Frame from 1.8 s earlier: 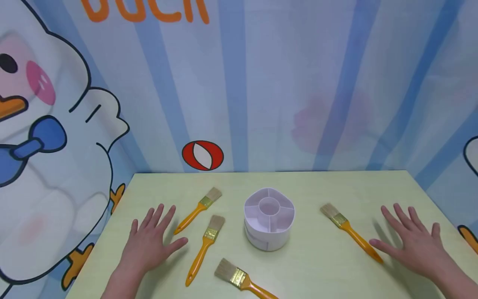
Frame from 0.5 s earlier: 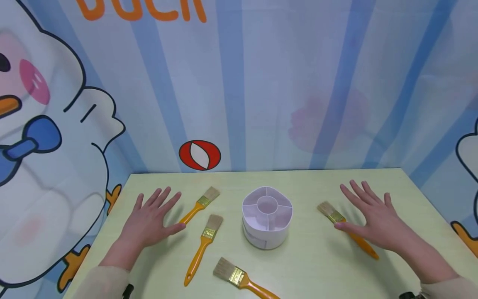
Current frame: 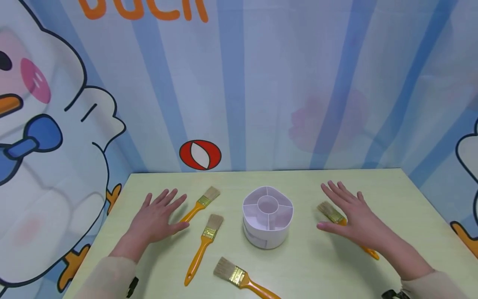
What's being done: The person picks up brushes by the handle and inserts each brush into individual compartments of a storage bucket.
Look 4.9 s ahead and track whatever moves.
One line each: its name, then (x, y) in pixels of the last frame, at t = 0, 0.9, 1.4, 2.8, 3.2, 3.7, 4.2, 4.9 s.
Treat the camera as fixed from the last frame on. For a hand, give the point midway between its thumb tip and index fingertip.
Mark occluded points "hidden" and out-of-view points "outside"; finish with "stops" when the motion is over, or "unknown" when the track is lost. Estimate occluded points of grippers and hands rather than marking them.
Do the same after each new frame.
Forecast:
orange-handled paintbrush: (197, 208) (197, 208) (198, 208) (201, 211) (202, 211) (201, 212) (199, 206) (208, 190)
right hand: (313, 200) (286, 203) (281, 206) stops

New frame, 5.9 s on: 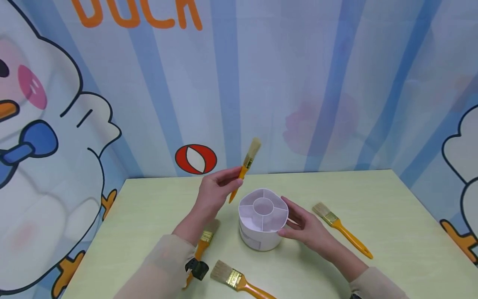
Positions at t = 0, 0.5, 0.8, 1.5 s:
orange-handled paintbrush: (244, 170) (255, 168) (255, 173) (257, 182)
left hand: (241, 172) (252, 170) (252, 175) (254, 184)

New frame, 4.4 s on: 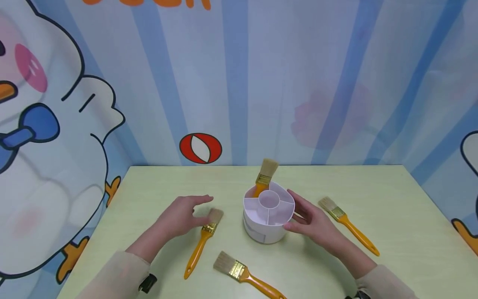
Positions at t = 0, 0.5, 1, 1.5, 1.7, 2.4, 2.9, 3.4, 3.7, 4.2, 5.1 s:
orange-handled paintbrush: (203, 240) (203, 240) (202, 240) (203, 231) (204, 227) (203, 223) (205, 223) (207, 223) (207, 223) (207, 222) (216, 196)
left hand: (214, 206) (210, 231) (213, 236) (212, 229) (212, 225) (207, 213) (206, 216) (209, 217) (211, 217) (212, 216) (219, 191)

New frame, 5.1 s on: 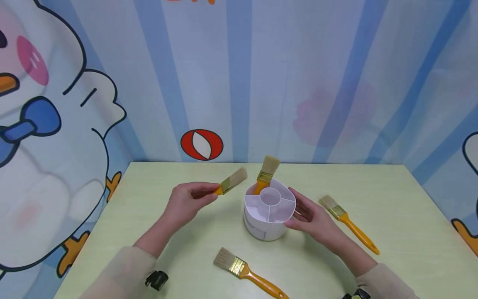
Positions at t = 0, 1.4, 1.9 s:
orange-handled paintbrush: (217, 193) (277, 167) (279, 176)
left hand: (220, 188) (274, 165) (275, 174)

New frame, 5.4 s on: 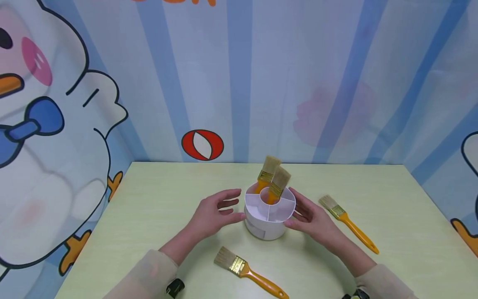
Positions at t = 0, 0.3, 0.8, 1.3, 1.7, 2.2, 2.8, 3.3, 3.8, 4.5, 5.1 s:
wide orange-handled paintbrush: (249, 272) (249, 272) (249, 272) (249, 272) (249, 272) (249, 272) (250, 272) (260, 269) (285, 267) (300, 262) (308, 261)

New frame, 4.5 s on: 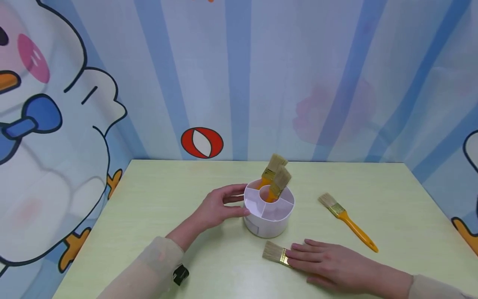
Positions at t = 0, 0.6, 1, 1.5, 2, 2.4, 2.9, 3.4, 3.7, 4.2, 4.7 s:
wide orange-handled paintbrush: (300, 261) (307, 260) (307, 260) (308, 260) (306, 263) (304, 263) (303, 260) (303, 244) (300, 230) (286, 206) (277, 190)
right hand: (291, 261) (300, 254) (303, 248) (300, 252) (295, 253) (293, 254) (293, 252) (293, 236) (293, 223) (284, 202) (276, 188)

